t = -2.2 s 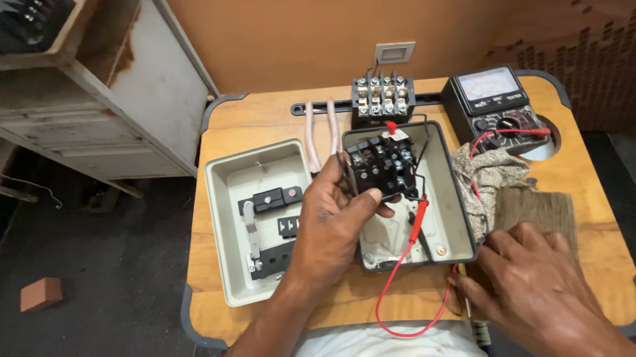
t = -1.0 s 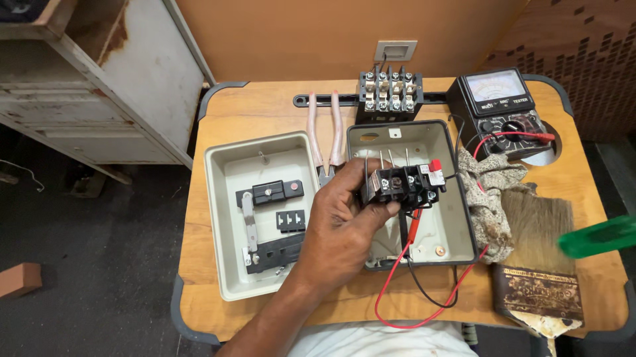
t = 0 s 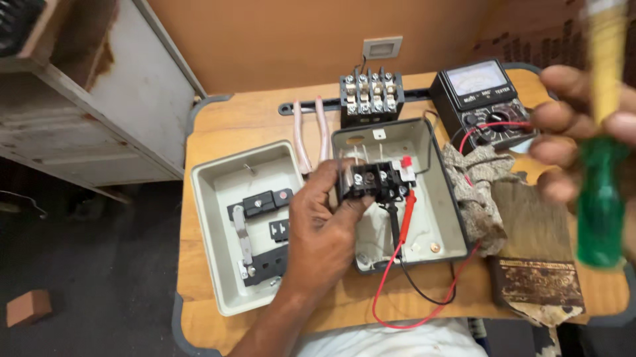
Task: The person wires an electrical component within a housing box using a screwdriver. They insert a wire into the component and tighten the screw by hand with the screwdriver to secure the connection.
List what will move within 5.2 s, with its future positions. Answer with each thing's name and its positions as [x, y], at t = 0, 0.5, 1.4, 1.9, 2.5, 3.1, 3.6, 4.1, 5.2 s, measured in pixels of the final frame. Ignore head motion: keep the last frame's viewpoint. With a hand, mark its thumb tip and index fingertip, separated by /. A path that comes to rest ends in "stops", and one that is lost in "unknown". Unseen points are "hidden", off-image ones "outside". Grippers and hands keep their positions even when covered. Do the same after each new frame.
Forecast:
black overload relay with red button: [376, 180] [385, 181] [397, 183] [399, 186] [401, 187] [403, 187] [404, 185] [405, 192] [383, 191]
green-handled screwdriver with yellow shaft: [603, 139] [528, 181] [557, 95] [528, 100] [546, 112] [574, 138] [577, 126] [554, 123] [447, 117]
small terminal screw with washer: [370, 178] [382, 177] [391, 180] hidden hidden hidden hidden hidden hidden
left hand: [365, 201]/[369, 177] [370, 201]/[368, 175] [380, 203]/[378, 175] [376, 203]/[379, 173] [378, 204]/[378, 185] [376, 204]/[380, 185] [379, 204]/[381, 184] [383, 215]/[393, 146] [374, 206]/[366, 161]
right hand: [560, 156]/[526, 123] [551, 200]/[529, 156] [583, 85]/[597, 62] [564, 83]/[576, 61] [586, 112]/[593, 85] outside outside outside [506, 44]/[472, 41]

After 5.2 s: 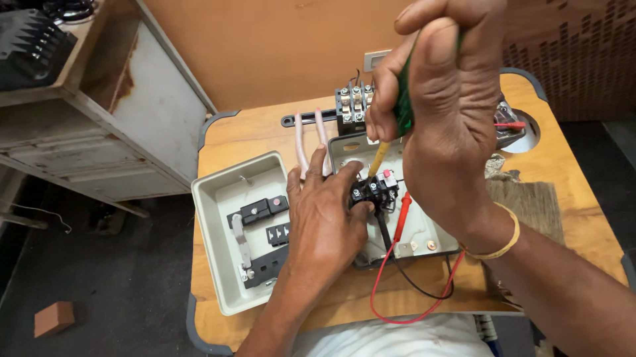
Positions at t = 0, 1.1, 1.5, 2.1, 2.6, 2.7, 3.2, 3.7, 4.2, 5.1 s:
green-handled screwdriver with yellow shaft: [399, 119] [392, 119] [402, 113] [405, 107] [404, 106] [401, 103] [409, 95] [382, 100] [388, 115] [388, 124]
grey housing lid with black fittings: [248, 231] [249, 229] [246, 229] [239, 229] [239, 229] [239, 229] [234, 231] stops
left hand: [366, 207]/[355, 164] [371, 200]/[369, 171] [373, 200]/[368, 172] [378, 200]/[368, 169] [375, 200]/[370, 169] stops
right hand: [434, 56]/[415, 54] [433, 36]/[393, 114] [445, 36]/[400, 102] [446, 27]/[406, 79] [448, 38]/[410, 92] [437, 23]/[405, 91] [442, 25]/[413, 97] [421, 19]/[389, 110] [420, 33]/[375, 106] [427, 26]/[396, 109]

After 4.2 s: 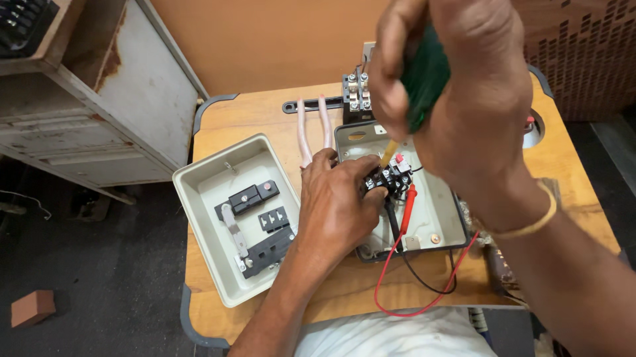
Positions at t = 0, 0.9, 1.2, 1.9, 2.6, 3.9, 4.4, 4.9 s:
green-handled screwdriver with yellow shaft: [417, 99] [415, 110] [419, 85] [444, 80] [430, 107] [460, 99] [449, 108] [439, 117]
right hand: [471, 4]/[399, 90] outside/[421, 95] outside/[399, 113] outside/[427, 98] outside/[417, 83] outside/[427, 93] outside/[438, 89] [538, 4]/[441, 103]

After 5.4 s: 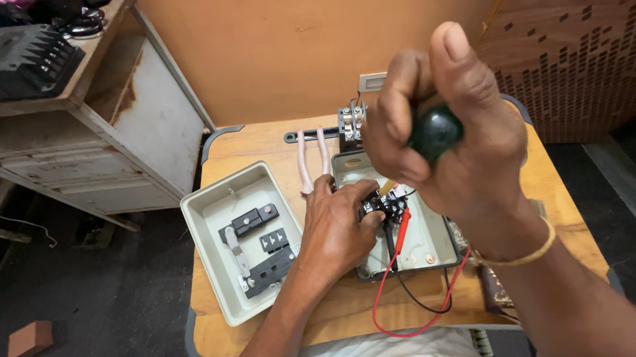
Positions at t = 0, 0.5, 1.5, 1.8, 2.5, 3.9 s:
green-handled screwdriver with yellow shaft: [429, 139] [400, 144] [437, 144] [427, 151] [415, 153] [421, 139]
left hand: [378, 216]/[374, 184] [377, 218]/[373, 186] [377, 217]/[372, 185] [377, 217]/[373, 185] [376, 217]/[360, 167] [377, 218]/[362, 176]
right hand: [468, 37]/[413, 138] [410, 63]/[410, 93] [414, 158]/[439, 117] [414, 169]/[431, 122] [413, 163]/[421, 112] [392, 165]/[415, 86]

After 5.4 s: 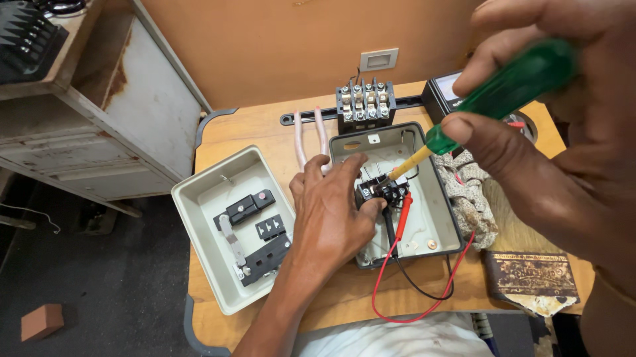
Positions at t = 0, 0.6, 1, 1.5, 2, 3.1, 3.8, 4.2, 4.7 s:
green-handled screwdriver with yellow shaft: [467, 117] [487, 114] [536, 85] [461, 194] [464, 200] [475, 206] [489, 203] [595, 199] hidden
small terminal screw with washer: hidden hidden hidden [398, 185] [408, 199] [412, 207] [424, 206] [525, 194] hidden
left hand: [380, 204]/[362, 157] [376, 198]/[374, 187] [379, 189]/[376, 179] [401, 193]/[403, 196] [395, 201]/[412, 208] [398, 209]/[410, 208] [418, 211]/[428, 208] [452, 246]/[462, 223] [456, 274]/[479, 237]
right hand: [448, 122]/[503, 25] [472, 112]/[488, 73] [444, 145]/[443, 108] [407, 206]/[404, 178] [414, 215]/[410, 189] [421, 222]/[415, 198] [438, 218]/[432, 199] [533, 203]/[529, 185] [513, 230]/[510, 215]

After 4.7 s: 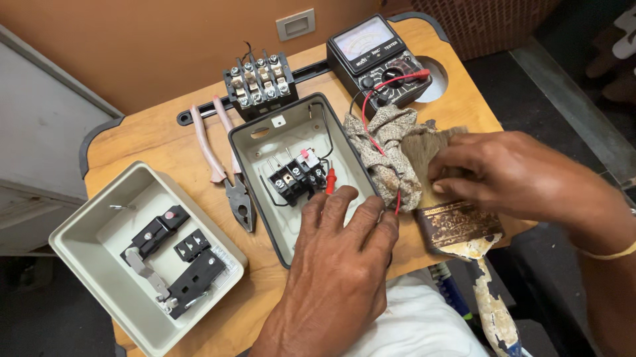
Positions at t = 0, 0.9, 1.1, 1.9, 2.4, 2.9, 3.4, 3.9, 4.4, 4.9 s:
green-handled screwdriver with yellow shaft: hidden hidden hidden [471, 170] [429, 89] [324, 70] [336, 75] [335, 91] [330, 98] [322, 102]
left hand: [377, 256]/[391, 213] [365, 258]/[371, 216] [359, 263]/[365, 219] [286, 205]/[267, 159] [288, 205]/[261, 161] [295, 194]/[274, 163] [298, 191]/[277, 165] [297, 192]/[277, 167] stops
right hand: [434, 192]/[432, 175] [428, 201]/[423, 184] [420, 215]/[413, 198] [335, 205]/[339, 182] [333, 78]/[333, 67] outside/[355, 9] outside/[375, 32] [396, 19]/[378, 73] [396, 29]/[378, 83] [396, 37]/[376, 92]

